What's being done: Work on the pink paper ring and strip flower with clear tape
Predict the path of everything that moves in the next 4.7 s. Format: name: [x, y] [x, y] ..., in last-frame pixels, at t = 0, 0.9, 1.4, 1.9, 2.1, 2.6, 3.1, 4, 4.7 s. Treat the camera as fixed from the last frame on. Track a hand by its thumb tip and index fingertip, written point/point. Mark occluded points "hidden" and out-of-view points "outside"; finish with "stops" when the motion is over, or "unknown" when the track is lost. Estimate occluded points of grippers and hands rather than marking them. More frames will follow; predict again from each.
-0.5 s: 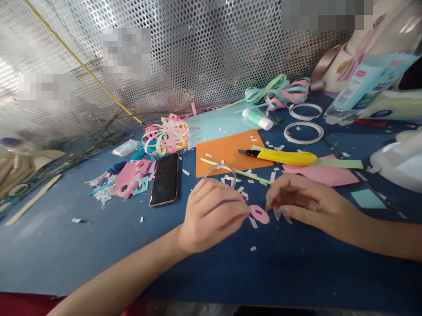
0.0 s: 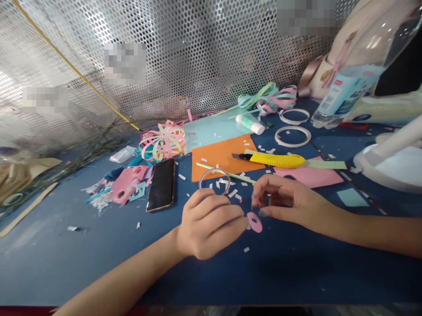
small pink paper ring: [255, 222] [256, 217] [257, 218] [266, 232] [264, 208] [220, 169] [218, 168] stops
pink and green paper strip flower: [164, 142] [164, 142] [166, 138] [175, 134] [194, 150] [212, 165] [211, 171] [210, 178] [212, 178]
left hand: [240, 223]/[247, 222] [144, 137]/[144, 134] [165, 133]/[156, 124] [169, 120]/[158, 106] [189, 139]/[178, 118] [217, 167]/[205, 137] [213, 166]/[204, 140] stops
right hand: [259, 212]/[258, 202] [261, 213]/[258, 198] [262, 215]/[257, 198] [270, 226]/[264, 209] [270, 199]/[265, 185] [225, 160]/[218, 146] [224, 160]/[217, 145] [221, 158]/[209, 144] [223, 158]/[207, 150]

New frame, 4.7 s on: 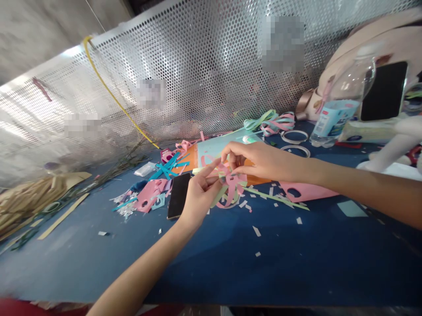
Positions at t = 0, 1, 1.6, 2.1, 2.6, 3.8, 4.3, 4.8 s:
pink and green paper strip flower: [229, 184] [234, 188] [234, 189] [235, 189] [235, 189] [199, 169] [207, 168] [207, 168]
left hand: [229, 179]/[221, 159] [231, 180]/[222, 160] [233, 183]/[226, 163] [232, 184]/[227, 163] [235, 187]/[226, 162] [212, 172]/[210, 152] [263, 199]/[269, 191] [262, 196]/[261, 191]
right hand: [236, 171]/[224, 164] [237, 176]/[232, 169] [234, 175]/[232, 173] [235, 175]/[232, 173] [235, 176]/[231, 174] [263, 164]/[258, 167] [265, 198]/[280, 206] [267, 199]/[290, 215]

